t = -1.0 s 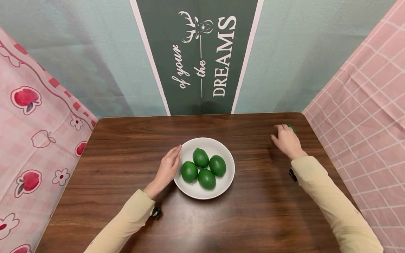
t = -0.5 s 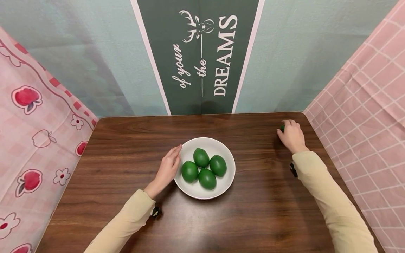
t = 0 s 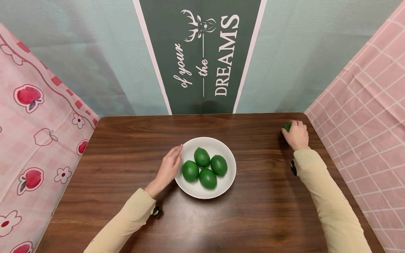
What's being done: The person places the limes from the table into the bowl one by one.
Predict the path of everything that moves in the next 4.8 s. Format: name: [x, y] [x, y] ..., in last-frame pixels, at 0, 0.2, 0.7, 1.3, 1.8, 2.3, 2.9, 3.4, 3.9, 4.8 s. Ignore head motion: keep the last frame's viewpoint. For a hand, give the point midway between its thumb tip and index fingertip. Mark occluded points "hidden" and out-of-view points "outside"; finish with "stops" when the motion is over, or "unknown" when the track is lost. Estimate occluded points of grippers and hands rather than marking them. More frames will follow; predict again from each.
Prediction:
green lime: [290, 129] [289, 129] [288, 130] [287, 131] [286, 132] [282, 131] [279, 130] [276, 130] [269, 131] [258, 131]
right hand: [294, 126] [295, 126] [295, 128] [295, 130] [293, 130] [289, 128] [286, 127] [282, 127] [275, 128] [262, 128]

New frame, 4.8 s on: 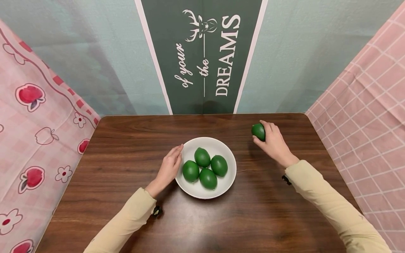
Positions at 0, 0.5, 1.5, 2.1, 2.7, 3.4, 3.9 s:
green lime: [259, 131] [252, 133] [237, 135] [228, 138] [220, 142] [217, 147] hidden
right hand: [263, 129] [256, 130] [239, 133] [229, 136] [221, 141] [218, 145] unknown

